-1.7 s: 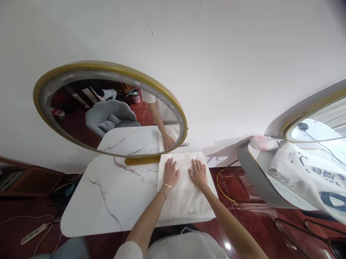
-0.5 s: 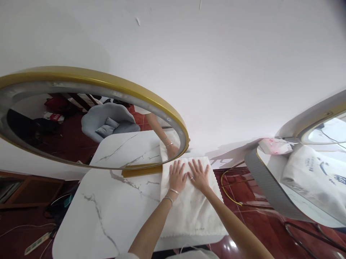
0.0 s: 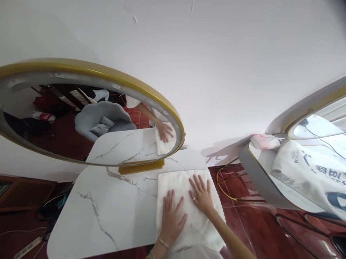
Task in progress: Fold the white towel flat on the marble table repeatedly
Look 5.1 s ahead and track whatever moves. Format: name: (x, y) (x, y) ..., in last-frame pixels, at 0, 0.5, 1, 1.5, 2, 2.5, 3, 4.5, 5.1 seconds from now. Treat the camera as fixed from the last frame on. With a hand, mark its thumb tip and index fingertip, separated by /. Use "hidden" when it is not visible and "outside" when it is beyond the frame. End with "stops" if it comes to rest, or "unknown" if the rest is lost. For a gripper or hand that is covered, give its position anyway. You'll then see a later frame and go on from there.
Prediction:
white towel: (188, 209) (190, 177) (191, 204) (191, 205) (186, 205) (153, 209) (140, 210) (98, 211) (104, 194)
left hand: (184, 209)/(184, 194) (184, 176)/(183, 164) (185, 201)/(186, 190) (197, 236)/(194, 208) (194, 242)/(190, 207) (155, 241)/(154, 210) (139, 241)/(140, 211) (103, 185)/(99, 177) (106, 170)/(104, 162)
right hand: (192, 190)/(189, 178) (193, 163)/(192, 155) (203, 197)/(202, 185) (200, 210)/(202, 196) (192, 185)/(195, 173) (163, 188)/(164, 176) (152, 189)/(153, 179) (108, 190)/(109, 177) (110, 171)/(115, 164)

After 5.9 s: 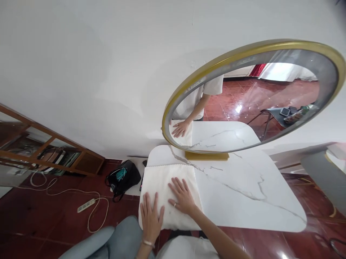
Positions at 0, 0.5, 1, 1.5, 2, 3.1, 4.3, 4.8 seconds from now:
white towel: (169, 196) (166, 175) (167, 189) (197, 194) (217, 192) (219, 192) (200, 134) (190, 119)
left hand: (161, 202)/(156, 190) (160, 173)/(155, 164) (160, 188)/(154, 179) (187, 192)/(183, 181) (207, 195)/(200, 182) (195, 161)/(194, 164) (171, 136)/(161, 131) (173, 116)/(161, 103)
right hand: (170, 200)/(168, 184) (167, 169)/(168, 160) (170, 198)/(169, 183) (201, 203)/(200, 190) (223, 204)/(220, 189) (235, 162)/(235, 164) (221, 145)/(228, 135) (199, 122)/(191, 119)

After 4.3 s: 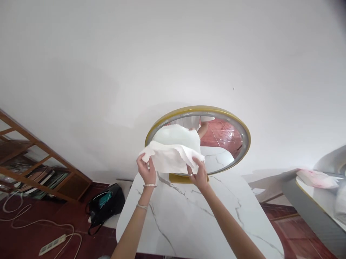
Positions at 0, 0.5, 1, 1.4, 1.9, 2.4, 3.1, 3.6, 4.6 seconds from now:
white towel: (173, 157) (167, 145) (167, 142) (164, 138) (177, 129) (202, 125) (196, 130) (215, 139) (206, 175)
left hand: (151, 157)/(145, 153) (153, 142)/(145, 133) (158, 140)/(158, 138) (152, 136)/(148, 128) (171, 127)/(173, 125) (204, 119)/(206, 106) (193, 124)/(193, 112) (235, 135)/(245, 127) (213, 172)/(218, 174)
right hand: (189, 166)/(192, 158) (176, 148)/(169, 145) (174, 138)/(174, 132) (175, 131)/(168, 129) (181, 124)/(180, 113) (216, 121)/(225, 111) (204, 121)/(204, 113) (241, 138)/(244, 130) (221, 174)/(222, 173)

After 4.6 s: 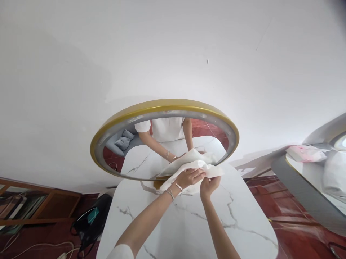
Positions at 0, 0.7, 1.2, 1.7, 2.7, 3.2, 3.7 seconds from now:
white towel: (192, 178) (192, 148) (184, 181) (179, 176) (161, 160) (169, 184) (151, 165)
left hand: (199, 174)/(205, 175) (182, 148)/(187, 143) (175, 180)/(178, 179) (168, 173)/(172, 173) (145, 165)/(145, 163) (152, 186)/(154, 187) (132, 166)/(135, 169)
right hand: (208, 174)/(210, 172) (190, 154)/(197, 142) unknown

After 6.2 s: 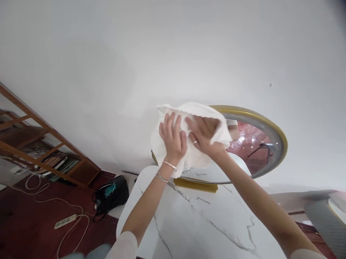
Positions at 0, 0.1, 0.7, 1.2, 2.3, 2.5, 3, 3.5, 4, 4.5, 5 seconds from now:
white towel: (188, 137) (200, 136) (250, 144) (245, 151) (254, 179) (257, 189) (255, 229) (248, 227) (245, 226) (248, 229) (251, 230)
left hand: (182, 132)/(180, 116) (200, 131)/(200, 115) (264, 130)/(271, 112) (261, 132)/(266, 120) (241, 161)/(256, 166) (243, 186)/(259, 192) (211, 202)/(217, 203) (214, 201)/(213, 200) (216, 198)/(210, 196) (212, 196)/(206, 198) (208, 202)/(205, 204)
right hand: (188, 136)/(188, 122) (203, 134)/(204, 118) (261, 154)/(269, 140) (289, 146)/(283, 145) (277, 160)/(275, 160) (277, 178)/(277, 178) (292, 221)/(290, 212) (284, 226)/(281, 221) (286, 225)/(290, 226) (306, 250)/(313, 256) (303, 232)/(302, 235)

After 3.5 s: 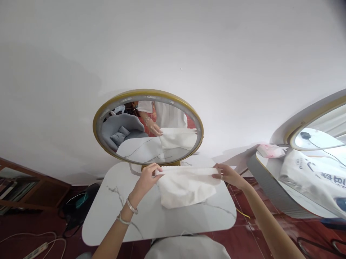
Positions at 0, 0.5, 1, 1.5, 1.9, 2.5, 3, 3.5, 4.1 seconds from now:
white towel: (188, 186) (187, 186) (182, 185) (186, 186) (187, 185) (196, 203) (194, 204) (203, 188) (203, 184)
left hand: (162, 174)/(162, 174) (163, 171)/(160, 172) (155, 170)/(152, 172) (154, 175)/(154, 179) (147, 186)/(146, 185) (177, 187)/(180, 181) (182, 187)/(187, 179) (195, 168)/(192, 161) (194, 165)/(191, 158)
right hand: (212, 176)/(213, 174) (215, 176)/(219, 176) (219, 186)/(224, 189) (219, 175)/(222, 178) (249, 186)/(240, 181) (209, 174)/(209, 170) (203, 185)/(201, 178) (206, 169)/(203, 162) (200, 166)/(201, 159)

